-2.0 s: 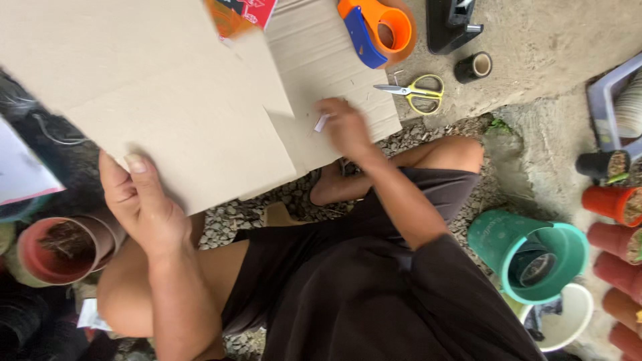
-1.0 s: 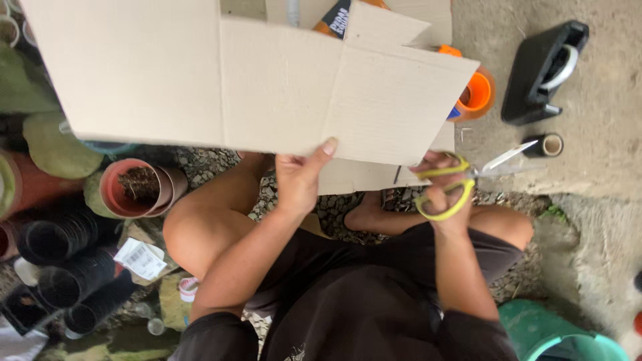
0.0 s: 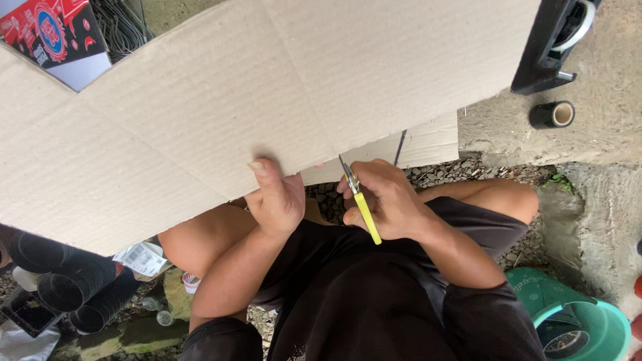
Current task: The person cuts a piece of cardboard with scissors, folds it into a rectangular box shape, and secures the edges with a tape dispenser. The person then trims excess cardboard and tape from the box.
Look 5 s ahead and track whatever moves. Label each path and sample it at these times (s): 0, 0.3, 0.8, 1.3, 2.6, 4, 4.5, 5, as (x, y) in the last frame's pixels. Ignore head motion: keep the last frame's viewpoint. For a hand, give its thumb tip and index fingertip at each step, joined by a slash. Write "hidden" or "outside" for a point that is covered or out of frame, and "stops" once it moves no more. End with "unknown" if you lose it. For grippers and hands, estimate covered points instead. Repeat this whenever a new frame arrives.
yellow-handled scissors: (359, 198) (356, 188) (358, 185) (358, 183) (366, 176) (475, 23) (403, 191) (369, 196)
large notched cardboard sheet: (256, 100) (258, 104) (260, 110) (267, 111) (280, 126) (377, 99) (336, 43) (358, 64)
left hand: (261, 169)/(265, 142) (271, 172)/(289, 164) (279, 170)/(291, 149) (285, 166)/(289, 143) (307, 175)/(313, 165) (321, 156)/(319, 114) (274, 142)/(272, 111) (291, 155)/(304, 165)
right hand: (337, 221)/(347, 191) (332, 215)/(343, 184) (334, 204)/(352, 184) (335, 203)/(356, 194) (343, 196)/(360, 192) (440, 68)/(464, 31) (390, 225)/(378, 185) (352, 215)/(355, 191)

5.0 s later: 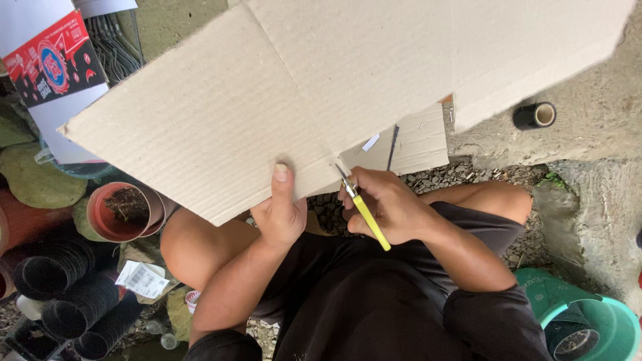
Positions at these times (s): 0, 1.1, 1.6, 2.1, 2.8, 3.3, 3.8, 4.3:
yellow-handled scissors: (360, 204) (360, 196) (360, 194) (359, 191) (353, 178) (338, 173) (338, 167) (333, 170)
large notched cardboard sheet: (341, 80) (366, 89) (370, 94) (397, 99) (342, 106) (334, 89) (339, 82) (320, 79)
small square cardboard piece: hidden hidden hidden hidden hidden hidden (262, 128) (234, 116)
left hand: (283, 168)/(296, 177) (299, 177)/(298, 161) (303, 177)/(302, 158) (308, 180)/(310, 162) (307, 161)/(313, 145) (291, 159)/(297, 142) (294, 165)/(298, 149) (256, 147)/(273, 125)
right hand: (345, 223)/(347, 200) (341, 222)/(356, 209) (340, 216)/(351, 209) (345, 215)/(351, 212) (343, 184)/(342, 200) (328, 180)/(330, 200) (328, 173)/(326, 191) (318, 184)/(328, 180)

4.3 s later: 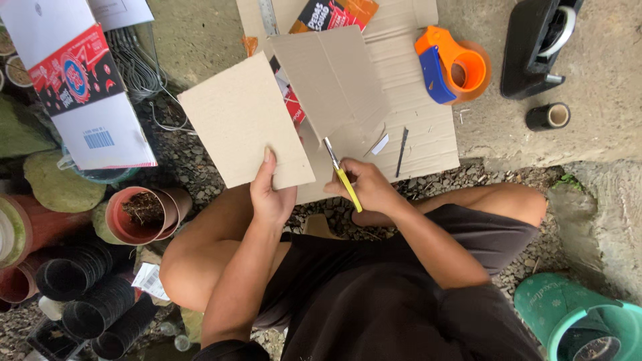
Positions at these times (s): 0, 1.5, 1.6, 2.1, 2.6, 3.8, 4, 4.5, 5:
yellow-handled scissors: (342, 174) (220, 8) (279, 43) (394, 142) (423, 143) (408, 155) (417, 144) (455, 106) (356, 206)
large notched cardboard sheet: (329, 85) (131, 11) (185, 48) stops
small square cardboard piece: (246, 122) (301, 148) (289, 149) (310, 152) (350, 176) (298, 101) (286, 98) (263, 127) (235, 143)
left hand: (267, 152)/(284, 130) (318, 177)/(318, 162) (310, 175)/(313, 161) (310, 181)/(305, 160) (288, 178)/(288, 165) (301, 163)/(296, 158) (298, 171)/(295, 155) (279, 158)/(270, 133) (270, 191)/(284, 186)
right hand: (328, 188)/(338, 184) (214, 62)/outside (245, 71)/(261, 19) (353, 163)/(372, 153) (392, 177)/(405, 161) (361, 171)/(379, 157) (366, 158)/(389, 148) (414, 126)/(412, 117) (342, 226)/(348, 213)

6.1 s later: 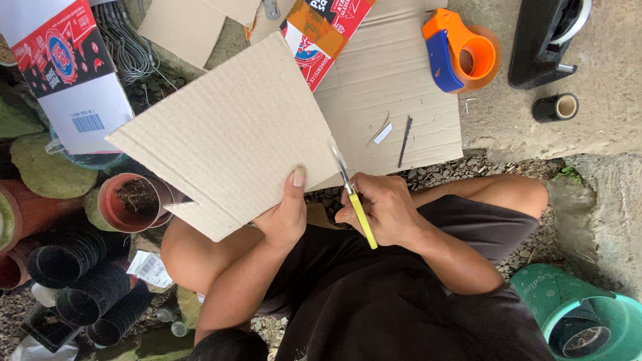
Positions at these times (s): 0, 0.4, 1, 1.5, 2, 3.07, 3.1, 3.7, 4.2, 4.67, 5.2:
yellow-handled scissors: (354, 197) (357, 195) (356, 193) (356, 191) (357, 184) (359, 180) (359, 179) (360, 175) (360, 171) (361, 167) (360, 163)
small square cardboard piece: (231, 135) (245, 137) (251, 137) (259, 142) (268, 143) (277, 149) (277, 150) (281, 151) (284, 155) (290, 161) (290, 162)
left hand: (297, 175)/(281, 162) (306, 177)/(287, 162) (307, 177)/(290, 163) (312, 181)/(297, 167) (315, 182)/(301, 165) (317, 187)/(306, 169) (317, 187)/(306, 169) (318, 188)/(307, 169) (323, 192)/(315, 175) (325, 195)/(319, 181) (325, 196)/(321, 184)
right hand: (332, 214)/(352, 202) (335, 214)/(355, 201) (332, 214)/(351, 204) (334, 209)/(350, 205) (335, 200)/(348, 195) (342, 198)/(346, 188) (341, 198)/(347, 189) (340, 197)/(345, 192) (343, 186)/(342, 184) (344, 178)/(345, 182) (346, 173)/(351, 183)

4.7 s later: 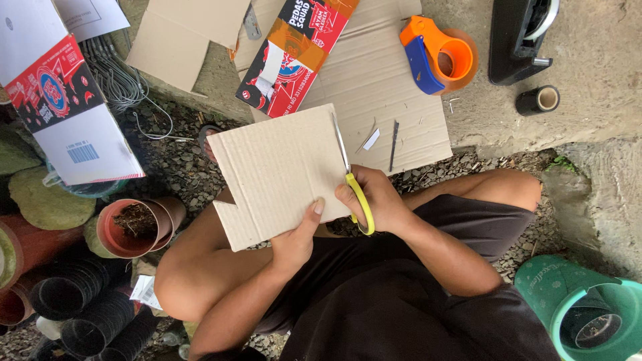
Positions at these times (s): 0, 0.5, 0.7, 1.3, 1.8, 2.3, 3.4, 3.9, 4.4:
yellow-handled scissors: (350, 174) (349, 171) (349, 171) (394, 105) (353, 157) (353, 155) (419, 115) stops
small square cardboard piece: (281, 174) (281, 176) (281, 176) (271, 158) (287, 172) (289, 174) (164, 130) (166, 125) (202, 121)
red and black printed box with orange tape: (297, 47) (297, 47) (297, 47) (297, 47) (297, 47) (297, 47) (285, 46) (272, 42) (400, 66)
left hand: (318, 205)/(311, 192) (318, 206)/(313, 194) (318, 207)/(313, 195) (302, 192)/(292, 174) (318, 200)/(310, 188) (320, 203)/(313, 189) (196, 164)/(197, 154) (195, 163)/(198, 151) (252, 169)/(246, 152)
right hand: (335, 187)/(336, 190) (336, 182)/(342, 191) (337, 182)/(342, 193) (380, 113)/(378, 125) (341, 165)/(339, 163) (343, 159)/(346, 176) (305, 51)/(350, 56) (283, 43)/(295, 46) (429, 113)/(443, 72)

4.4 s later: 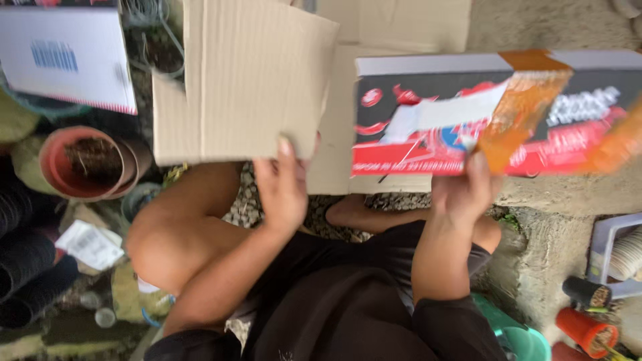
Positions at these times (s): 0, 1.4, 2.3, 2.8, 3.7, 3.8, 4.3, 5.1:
small square cardboard piece: (246, 82) (390, 54) (394, 50) (391, 49) (383, 46) (368, 45) (356, 55) (357, 67)
red and black printed box with orange tape: (502, 113) (534, 225) (530, 147) (519, 164) (533, 139) (520, 109) (365, 101) (351, 71)
left hand: (282, 151)/(278, 131) (318, 131)/(361, 124) (322, 125)/(359, 123) (311, 124)/(359, 121) (315, 118)/(354, 114) (308, 112)/(340, 106) (287, 102)/(308, 99) (331, 128)/(327, 108)
right hand: (472, 156)/(494, 123) (638, 194)/(615, 159) (542, 191)/(590, 124) (533, 200)/(603, 117) (511, 180)/(562, 109) (469, 142)/(500, 104) (347, 142)/(367, 106) (366, 141)/(411, 68)

